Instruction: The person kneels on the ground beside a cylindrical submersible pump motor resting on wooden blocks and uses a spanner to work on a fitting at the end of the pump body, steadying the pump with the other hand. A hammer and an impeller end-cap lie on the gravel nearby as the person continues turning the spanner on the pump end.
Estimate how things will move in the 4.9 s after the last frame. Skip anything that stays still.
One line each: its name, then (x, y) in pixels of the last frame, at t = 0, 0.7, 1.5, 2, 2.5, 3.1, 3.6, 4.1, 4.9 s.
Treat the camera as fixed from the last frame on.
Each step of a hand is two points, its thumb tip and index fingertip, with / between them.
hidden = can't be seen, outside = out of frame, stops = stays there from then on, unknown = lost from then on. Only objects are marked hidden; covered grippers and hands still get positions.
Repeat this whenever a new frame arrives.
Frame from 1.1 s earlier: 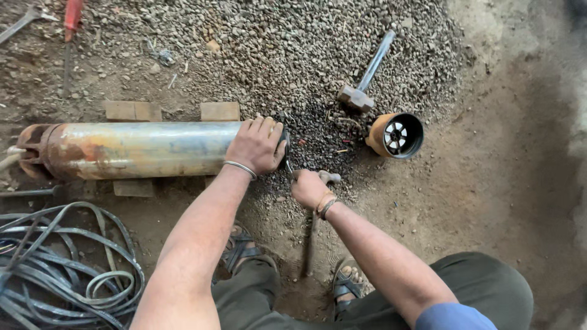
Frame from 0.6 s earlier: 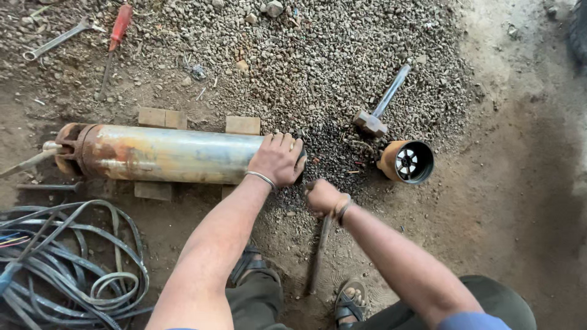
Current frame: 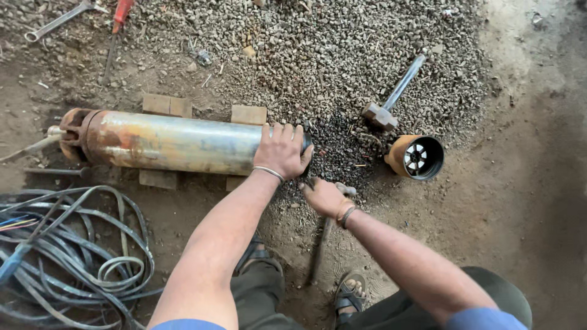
small steel spanner: (305, 181) (317, 197) (317, 197) (309, 179) (307, 188) (306, 182) (322, 183) (318, 162) (307, 181)
left hand: (311, 149)/(298, 128) (303, 143)/(296, 134) stops
right hand: (304, 184)/(311, 187) (358, 133)/(390, 106) (326, 176)/(369, 144) (286, 200)/(318, 171) (324, 203)/(337, 175) (301, 187)/(304, 178) (322, 189)/(324, 189) (316, 173)/(318, 180) (307, 192)/(311, 189)

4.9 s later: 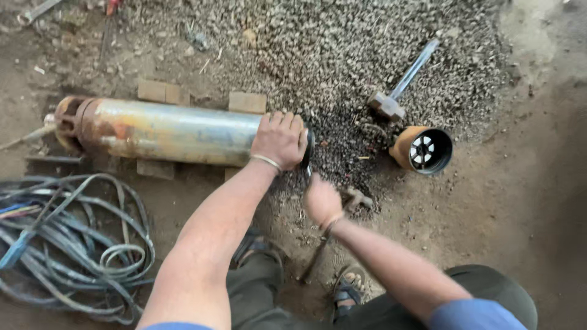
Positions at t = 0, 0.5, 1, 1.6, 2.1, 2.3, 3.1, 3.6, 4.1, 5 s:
small steel spanner: (309, 173) (310, 174) (307, 170) (321, 166) (312, 172) (310, 170) (329, 164) (310, 172) (320, 167) (335, 173)
right hand: (309, 184)/(313, 181) (308, 188)/(311, 181) (303, 172)/(309, 172) (317, 173)/(318, 178) (306, 172)/(310, 174) (302, 177)/(309, 172) (314, 168)/(313, 178) (304, 180)/(312, 170) (313, 175)/(317, 180) (315, 176)/(312, 178)

